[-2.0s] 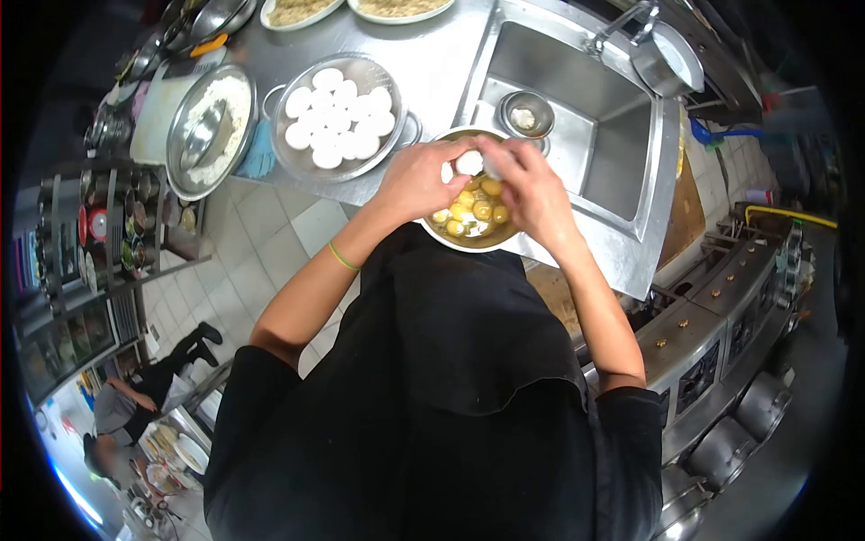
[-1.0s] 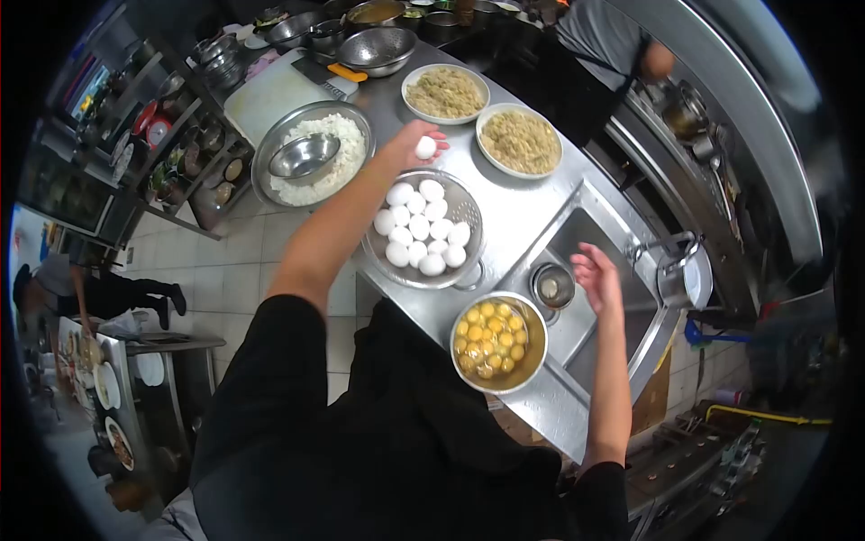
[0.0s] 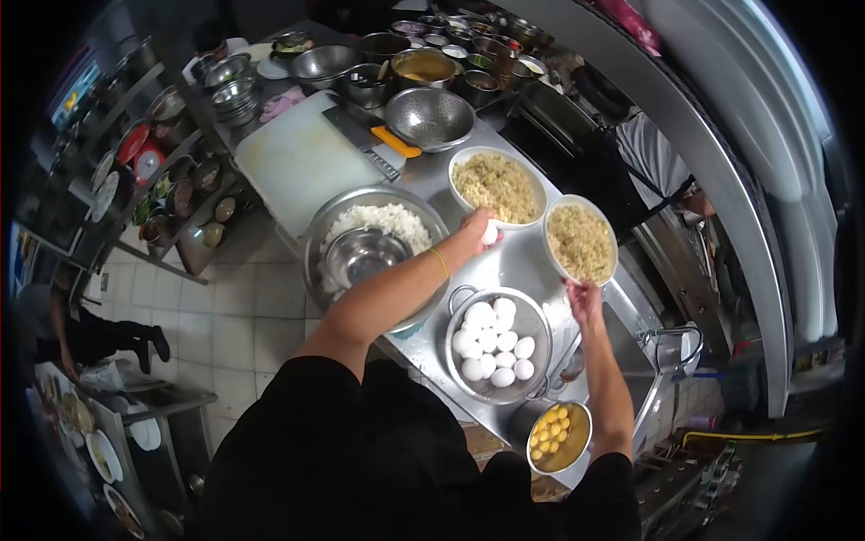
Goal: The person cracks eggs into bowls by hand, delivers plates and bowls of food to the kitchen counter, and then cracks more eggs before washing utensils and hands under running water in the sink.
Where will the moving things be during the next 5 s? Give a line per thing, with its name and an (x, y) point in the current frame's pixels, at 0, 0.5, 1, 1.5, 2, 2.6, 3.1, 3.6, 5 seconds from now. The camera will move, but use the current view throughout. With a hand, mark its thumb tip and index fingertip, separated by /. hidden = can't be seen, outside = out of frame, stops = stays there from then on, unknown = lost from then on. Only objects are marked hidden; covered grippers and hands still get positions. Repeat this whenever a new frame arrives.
white plate of fried rice: (496, 187) (207, 335) (136, 495) (146, 525) (127, 516) (87, 481) (81, 461) hidden hidden
white plate of fried rice: (580, 241) (483, 208) (138, 388) (67, 435) hidden (63, 412) hidden hidden hidden
white egg: (488, 233) (250, 374) (183, 512) (183, 535) (146, 513) (115, 486) (97, 452) (91, 445) outside
left hand: (492, 207)/(494, 211) (231, 352)/(241, 347) (170, 505)/(173, 500) (172, 534)/(175, 525) (146, 520)/(148, 510) (109, 489)/(108, 482) (91, 457)/(91, 452) (87, 453)/(88, 449) (485, 331)/(492, 329)
right hand: (582, 277)/(571, 271) (516, 271)/(509, 263) (188, 372)/(189, 370) (83, 380)/(87, 385) (72, 396)/(77, 400) (92, 384)/(95, 386) (79, 381)/(86, 382) (81, 412)/(82, 414) outside

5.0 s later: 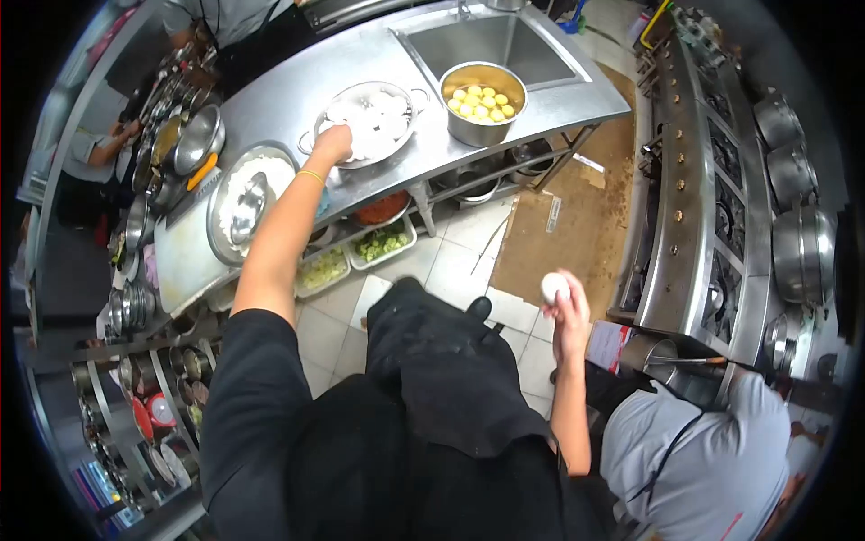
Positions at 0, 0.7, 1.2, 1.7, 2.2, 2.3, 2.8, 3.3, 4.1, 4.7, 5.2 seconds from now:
white egg: (554, 287) (492, 77) (499, 57) (487, 75) (481, 69) (483, 66) outside hidden hidden hidden hidden
white egg: hidden (475, 93) (481, 85) (478, 92) (467, 94) (468, 90) (466, 86) (488, 71) (500, 70) (472, 48) (466, 75)
white egg: hidden hidden hidden hidden hidden hidden hidden hidden (334, 99) (459, 70) hidden
left hand: (341, 143)/(347, 137) (488, 100)/(481, 78) (476, 66)/(477, 67) (488, 79)/(475, 68) (469, 87)/(459, 71) (471, 84)/(453, 61) (461, 70)/(441, 69) (479, 66)/(458, 60) (342, 101)/(327, 99) (473, 68)/(451, 58) (470, 74)/(457, 63)
right hand: (556, 289)/(557, 270) (499, 85)/(498, 61) (498, 41)/(493, 54) (494, 76)/(480, 66) (495, 72)/(472, 56) (497, 75)/(473, 60) outside (494, 80)/(474, 59) (500, 76)/(488, 59) (476, 55)/(472, 33) (475, 78)/(464, 74)

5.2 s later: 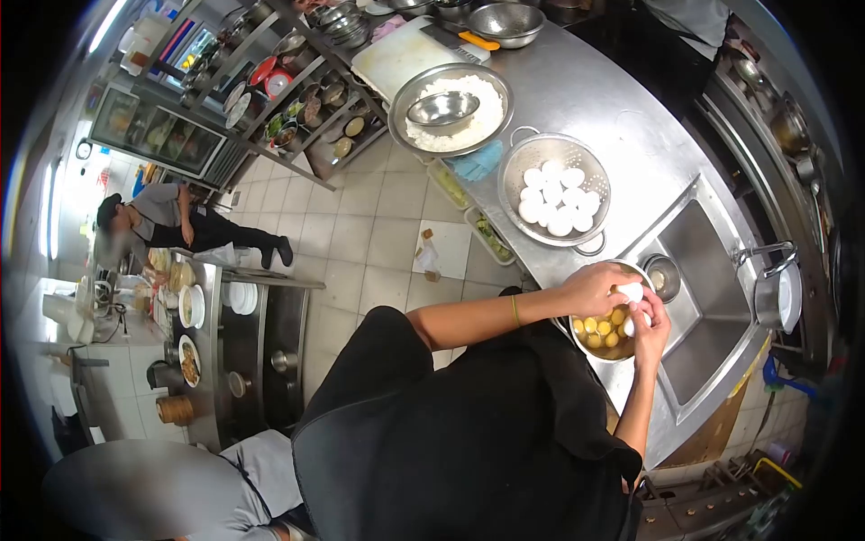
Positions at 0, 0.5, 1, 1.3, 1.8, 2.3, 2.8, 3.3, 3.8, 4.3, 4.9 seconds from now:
white egg: (630, 291) (622, 294) (613, 296) (612, 302) (813, 419) hidden hidden hidden hidden hidden hidden
white egg: hidden hidden hidden hidden (621, 295) (478, 364) (387, 385) (371, 409) (531, 375) (632, 319) (633, 303)
white egg: (630, 326) (635, 315) (626, 312) (625, 324) (792, 429) (720, 379) (492, 359) (502, 374) (582, 435) (666, 327) (645, 324)
left hand: (625, 297)/(638, 278) (612, 298)/(628, 280) (604, 302)/(630, 276) (608, 306)/(628, 259) (616, 289)/(634, 276) (482, 356)/(486, 345) (379, 382)/(382, 375) (357, 405)/(362, 397) (528, 388)/(534, 360) (628, 325)/(640, 301) (618, 313)/(632, 292)
right hand: (632, 300)/(638, 286) (623, 302)/(634, 284) (626, 319)/(627, 283) (613, 313)/(617, 285) unknown

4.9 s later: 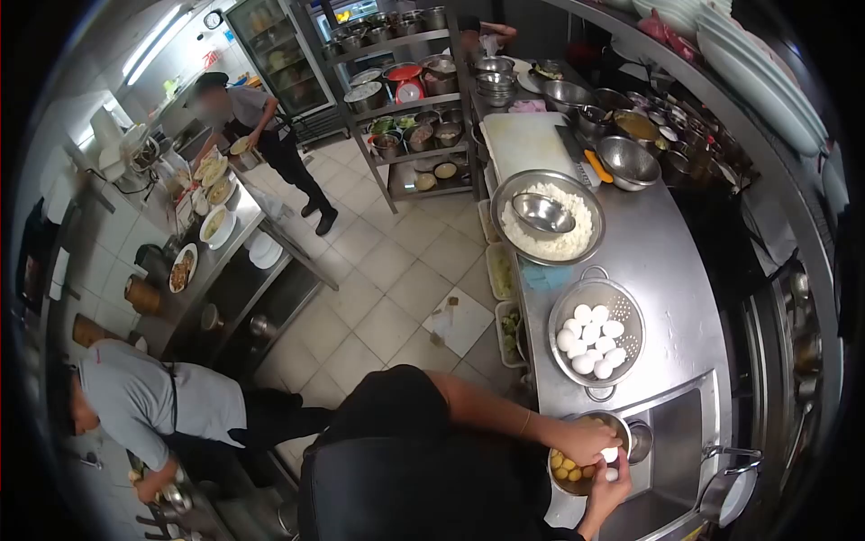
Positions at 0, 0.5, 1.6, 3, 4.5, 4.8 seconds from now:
white egg: (611, 473) (608, 473) hidden (630, 472) hidden (694, 527)
white egg: hidden hidden hidden (619, 352) (604, 441) (616, 453)
left hand: (594, 456)/(613, 444) (598, 451)/(617, 446) (600, 341)/(616, 331) (615, 359)/(626, 343) (601, 447)/(623, 427) (640, 444)/(639, 443)

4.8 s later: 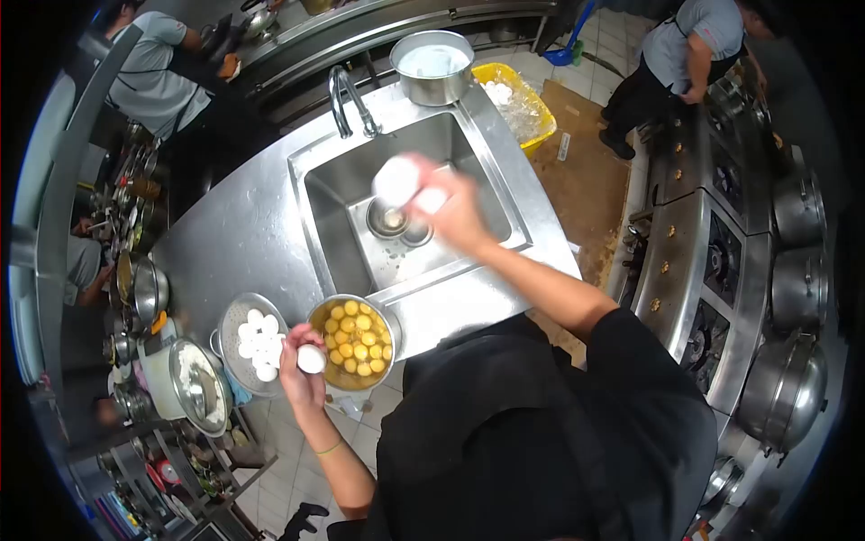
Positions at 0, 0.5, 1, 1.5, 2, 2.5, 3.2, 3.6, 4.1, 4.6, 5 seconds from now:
white egg: (430, 200) (540, 136) (359, 345) (356, 331) (347, 338) (315, 322) (327, 338) (325, 334) (318, 354) (436, 63) hidden
white egg: (311, 358) (338, 366) hidden hidden hidden (310, 360) hidden hidden hidden (300, 366) (322, 360)
left hand: (292, 337)/(305, 321) (336, 369)/(336, 345) (360, 328)/(348, 303) (353, 332)/(349, 313) (344, 340)/(334, 318) (302, 343)/(303, 327) (328, 350)/(314, 334) (323, 353)/(307, 336) (323, 359)/(282, 335) (298, 376)/(285, 349) (322, 362)/(307, 350)
right hand: (405, 204)/(403, 173) (537, 109)/(536, 122) (373, 358)/(358, 320) (361, 336)/(350, 312) (357, 337)/(350, 325) (307, 311)/(309, 317) (335, 339)/(318, 322) (335, 328)/(320, 313) (332, 350)/(305, 354) (446, 88)/(438, 61) (474, 146)/(475, 108)

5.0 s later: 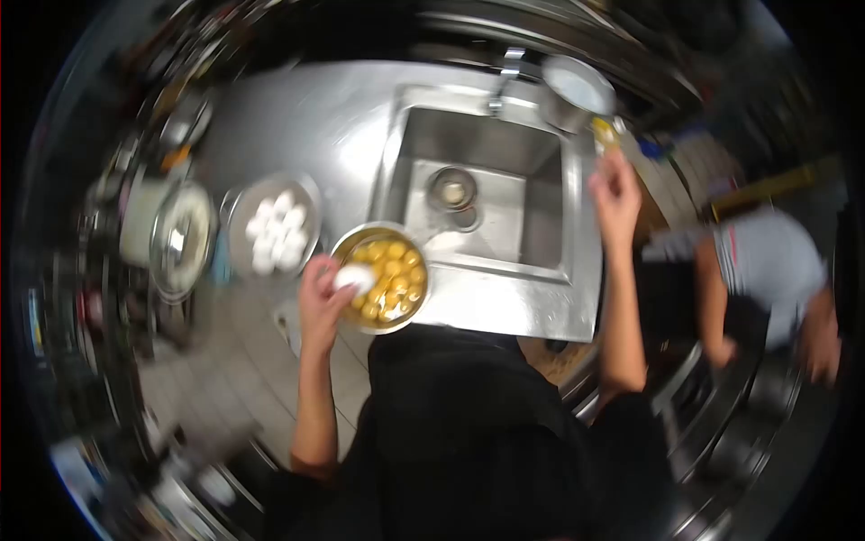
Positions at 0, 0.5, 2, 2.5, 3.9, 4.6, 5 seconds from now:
white egg: (354, 279) (408, 243) (416, 225) (419, 216) (398, 241) (392, 256) (377, 267)
white egg: hidden hidden (232, 213) (292, 275) (363, 266) (368, 280) (352, 288)
left hand: (354, 280)/(343, 260) (299, 225)/(291, 214) (217, 213)/(227, 206) (254, 243)/(264, 224) (365, 267)/(356, 241) (380, 278)/(378, 260) (370, 285)/(359, 269)
right hand: (597, 178)/(615, 151) (403, 262)/(402, 225) (415, 240)/(414, 203) (416, 228)/(414, 199) (380, 249)/(374, 222) (389, 260)/(383, 240) (384, 271)/(371, 246)

